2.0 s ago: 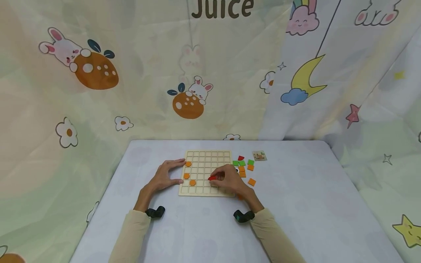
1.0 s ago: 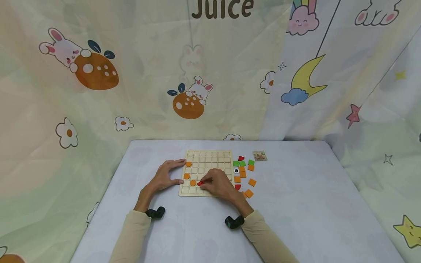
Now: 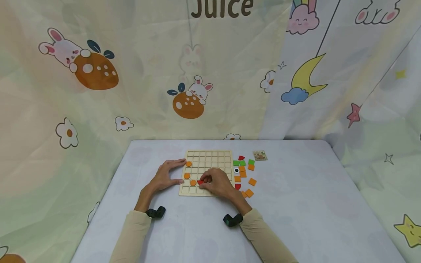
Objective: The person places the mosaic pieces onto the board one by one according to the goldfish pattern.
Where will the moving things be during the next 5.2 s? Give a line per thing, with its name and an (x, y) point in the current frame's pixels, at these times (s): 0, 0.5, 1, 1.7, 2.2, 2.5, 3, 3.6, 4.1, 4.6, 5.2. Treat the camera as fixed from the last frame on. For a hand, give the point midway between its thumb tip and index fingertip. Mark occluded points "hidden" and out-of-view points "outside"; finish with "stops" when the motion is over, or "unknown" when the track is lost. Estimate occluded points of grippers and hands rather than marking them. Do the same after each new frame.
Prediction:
black and white eye piece: (236, 170) (236, 170) (236, 170) (236, 170) (236, 170) (236, 170) (237, 171) (236, 168) (232, 169) (226, 170) (217, 171)
right hand: (201, 185) (201, 184) (201, 184) (219, 172) (235, 169) (237, 171) (237, 171) (237, 170) (233, 171) (227, 171) (218, 173)

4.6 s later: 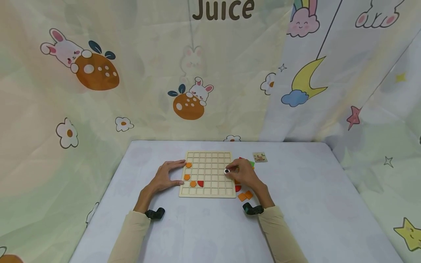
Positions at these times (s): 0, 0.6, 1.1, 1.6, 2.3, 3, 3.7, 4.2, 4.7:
black and white eye piece: (226, 172) (217, 173) (208, 175) (205, 176) (201, 176) stops
right hand: (227, 173) (218, 174) (208, 177) (205, 177) (204, 177) (203, 177) (214, 173) (227, 174) (242, 179)

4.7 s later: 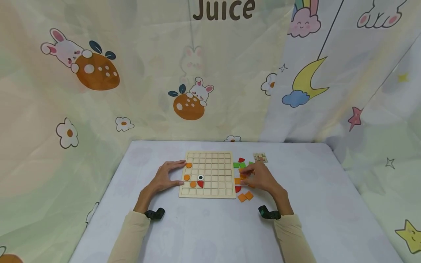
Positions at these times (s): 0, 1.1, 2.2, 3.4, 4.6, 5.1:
orange square mosaic piece: hidden (252, 184) (252, 183) (235, 178) (211, 172) (203, 171)
right hand: (242, 179) (255, 187) (253, 184) (237, 179) (213, 173) (204, 172)

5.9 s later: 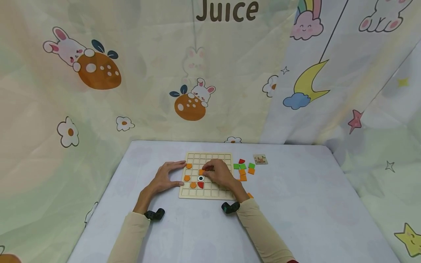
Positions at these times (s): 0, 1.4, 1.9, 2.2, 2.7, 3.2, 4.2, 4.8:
red quarter-circle mosaic piece: (242, 161) (242, 161) (243, 159) (243, 159) (236, 156) (224, 160) (205, 167) (203, 166)
right hand: (203, 173) (241, 158) (241, 161) (242, 161) (235, 159) (224, 162) (206, 167) (205, 165)

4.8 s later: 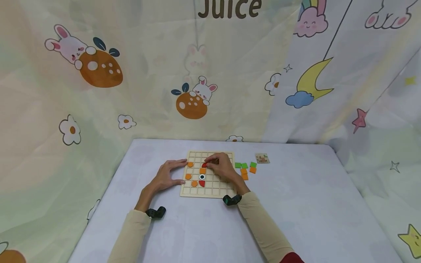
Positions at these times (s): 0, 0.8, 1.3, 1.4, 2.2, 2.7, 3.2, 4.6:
orange square mosaic piece: (253, 170) (253, 170) (253, 170) (253, 170) (253, 170) (253, 170) (255, 172) (239, 176)
right hand: (207, 164) (205, 166) (208, 164) (210, 163) (247, 165) (254, 174) (256, 177) (240, 178)

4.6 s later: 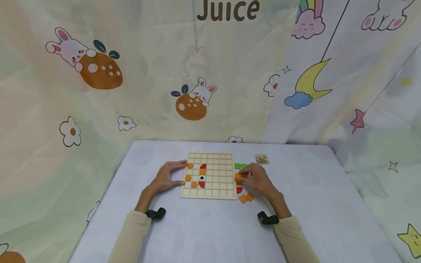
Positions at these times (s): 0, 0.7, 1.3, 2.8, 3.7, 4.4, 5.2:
orange square mosaic piece: (238, 177) (222, 180) (212, 185) (208, 185) stops
orange square mosaic piece: (245, 178) (245, 178) (245, 178) (245, 178) (245, 178) (244, 178) (235, 177)
right hand: (239, 178) (222, 182) (212, 186) (218, 180) (243, 182) (242, 183) (237, 179)

